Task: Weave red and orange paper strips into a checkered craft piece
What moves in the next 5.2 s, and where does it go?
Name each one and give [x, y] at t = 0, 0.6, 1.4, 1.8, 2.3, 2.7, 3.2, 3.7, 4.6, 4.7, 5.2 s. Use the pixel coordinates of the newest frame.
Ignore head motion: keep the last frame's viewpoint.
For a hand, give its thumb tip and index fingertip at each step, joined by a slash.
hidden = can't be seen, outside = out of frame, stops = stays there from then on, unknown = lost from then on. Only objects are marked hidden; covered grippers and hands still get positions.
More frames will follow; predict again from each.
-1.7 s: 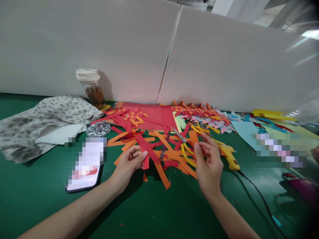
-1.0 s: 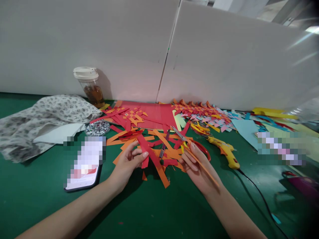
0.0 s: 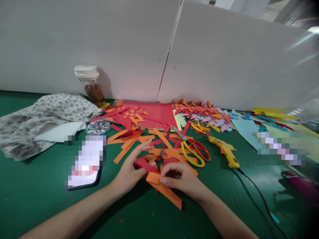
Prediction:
folded red paper strip: [147, 166] [146, 170] [150, 169] [151, 169] [150, 170] [150, 171] [150, 170] [157, 186] [145, 178] [145, 179] [143, 177]
folded orange paper strip: [163, 189] [174, 162] [194, 154] [197, 158] [196, 161] [195, 161] [193, 162] [162, 167] [158, 161] [158, 160] [162, 163]
left hand: [153, 164]/[151, 142] [146, 150]/[152, 152] [156, 163]/[157, 173] [157, 164]/[159, 174] [157, 165]/[159, 173] [157, 165]/[157, 174] [156, 165]/[158, 173] [158, 170]/[163, 165] [155, 163]/[157, 154] [155, 163]/[157, 156] [153, 160]/[149, 157]
right hand: [161, 180]/[162, 179] [177, 161]/[176, 164] [193, 151]/[187, 153] [192, 152]/[185, 158] [194, 155]/[195, 167] [194, 156]/[193, 164] [190, 157]/[193, 168] [167, 162]/[168, 171] [164, 162]/[165, 158] [161, 163]/[163, 160] [150, 135]/[150, 134]

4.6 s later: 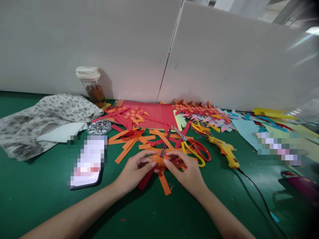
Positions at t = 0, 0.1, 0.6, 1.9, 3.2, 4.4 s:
folded red paper strip: [147, 178] [147, 178] [144, 177] [146, 174] [147, 167] [146, 172]
folded orange paper strip: [159, 161] [160, 160] [163, 163] [162, 158] [155, 147] [155, 162]
folded red paper strip: hidden hidden hidden [178, 159] [177, 164] [177, 201]
left hand: [156, 163]/[158, 154] [157, 163]/[158, 156] [154, 160]/[150, 157] [151, 156]/[154, 157] [148, 152]/[147, 141] [147, 151]/[149, 145]
right hand: [165, 162]/[166, 158] [162, 163]/[164, 160] [152, 135]/[151, 134] [183, 150]/[182, 150] [177, 150]/[175, 144] [167, 187]/[161, 171]

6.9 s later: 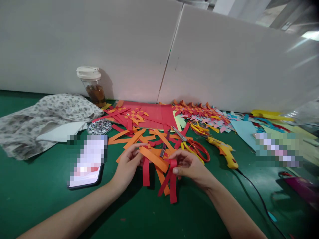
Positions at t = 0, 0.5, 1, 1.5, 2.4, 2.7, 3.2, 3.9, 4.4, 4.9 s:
folded red paper strip: [146, 172] [146, 173] [146, 173] [147, 179] [150, 180] [152, 181] [151, 183] [153, 184] [153, 185] [157, 189]
folded orange paper strip: [154, 159] [154, 160] [154, 159] [156, 167] [160, 159] [160, 160] [162, 161] [161, 161] [166, 167] [166, 169]
folded red paper strip: [173, 178] [167, 183] [166, 186] [168, 180] [174, 172] [175, 172] [181, 173] [176, 172] [179, 180] [173, 182]
left hand: [145, 151]/[147, 146] [146, 151]/[147, 146] [146, 152]/[148, 146] [148, 161]/[157, 155] [152, 161]/[156, 153] [154, 163]/[155, 156] [154, 164]/[155, 156] [156, 165]/[153, 158] [157, 168]/[154, 160] [157, 164]/[153, 163]
right hand: [171, 171]/[171, 160] [171, 175]/[169, 163] [169, 176]/[166, 163] [166, 172]/[173, 165] [172, 158]/[174, 152] [172, 159]/[174, 148] [172, 162]/[173, 152] [171, 162]/[171, 153] [170, 161]/[168, 159] [170, 161]/[173, 160]

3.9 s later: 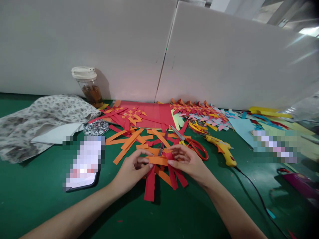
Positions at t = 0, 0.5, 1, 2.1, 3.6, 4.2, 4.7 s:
folded red paper strip: [150, 183] [150, 185] [154, 188] [152, 188] [150, 188] stops
folded orange paper strip: [159, 161] [163, 166] [163, 168] [160, 168] [157, 167] stops
folded red paper strip: [173, 171] [176, 179] [170, 181] [164, 187] [160, 187] stops
left hand: [153, 164]/[151, 157] [154, 167]/[152, 159] [154, 163]/[151, 163] [154, 164]/[150, 163] [157, 172]/[152, 163] [155, 166]/[155, 162] [154, 167]/[152, 164]
right hand: [168, 161]/[169, 151] [167, 160]/[166, 158] [167, 160]/[171, 159] [164, 169]/[167, 164] [160, 169]/[161, 166] stops

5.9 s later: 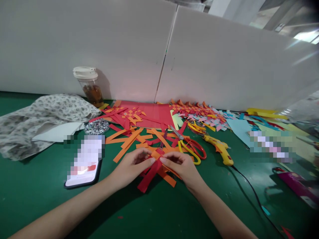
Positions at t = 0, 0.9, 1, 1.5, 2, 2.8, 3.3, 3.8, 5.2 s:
folded red paper strip: [148, 175] [145, 177] [145, 179] [144, 180] [145, 182] [145, 182] [143, 183] [143, 180] [143, 175]
folded red paper strip: [151, 175] [152, 184] [152, 183] [153, 180] [153, 182] [153, 185] [152, 184] [152, 182] [152, 174]
left hand: [154, 160]/[153, 157] [155, 161]/[154, 160] [155, 160]/[155, 162] [157, 165]/[153, 169] [157, 163]/[153, 162] [156, 161]/[151, 167] stops
right hand: [161, 160]/[162, 160] [160, 164]/[161, 165] [159, 165]/[161, 166] [162, 161]/[163, 163] [161, 161]/[163, 164] [160, 163]/[161, 167] [160, 164]/[164, 169] [161, 162]/[163, 164] [164, 163]/[169, 159]

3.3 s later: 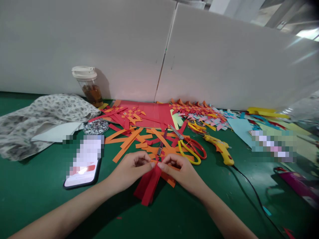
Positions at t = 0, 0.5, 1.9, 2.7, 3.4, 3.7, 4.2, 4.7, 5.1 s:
folded red paper strip: [143, 184] [143, 181] [142, 176] [143, 177] [144, 181] [141, 181] [144, 189] [144, 192] [142, 194]
folded orange paper strip: [156, 163] [156, 160] [159, 160] [170, 162] [157, 159] [157, 159] [155, 166] [165, 171] [165, 173]
folded red paper strip: [151, 185] [151, 183] [152, 175] [153, 177] [151, 180] [149, 181] [154, 196] [152, 192] [151, 194]
left hand: [155, 163]/[150, 168] [156, 165]/[151, 167] [155, 161]/[151, 166] [156, 163]/[150, 168] [158, 167]/[152, 161] [158, 167]/[152, 162] [160, 172]/[156, 165] [157, 169]/[156, 167] [156, 170]/[158, 170]
right hand: [159, 164]/[163, 170] [160, 162]/[163, 165] [164, 163]/[168, 160] [164, 162]/[165, 164] [163, 163]/[164, 164] [161, 163]/[160, 158] [160, 168]/[161, 167] [173, 149]/[177, 149] [144, 146]/[135, 145]

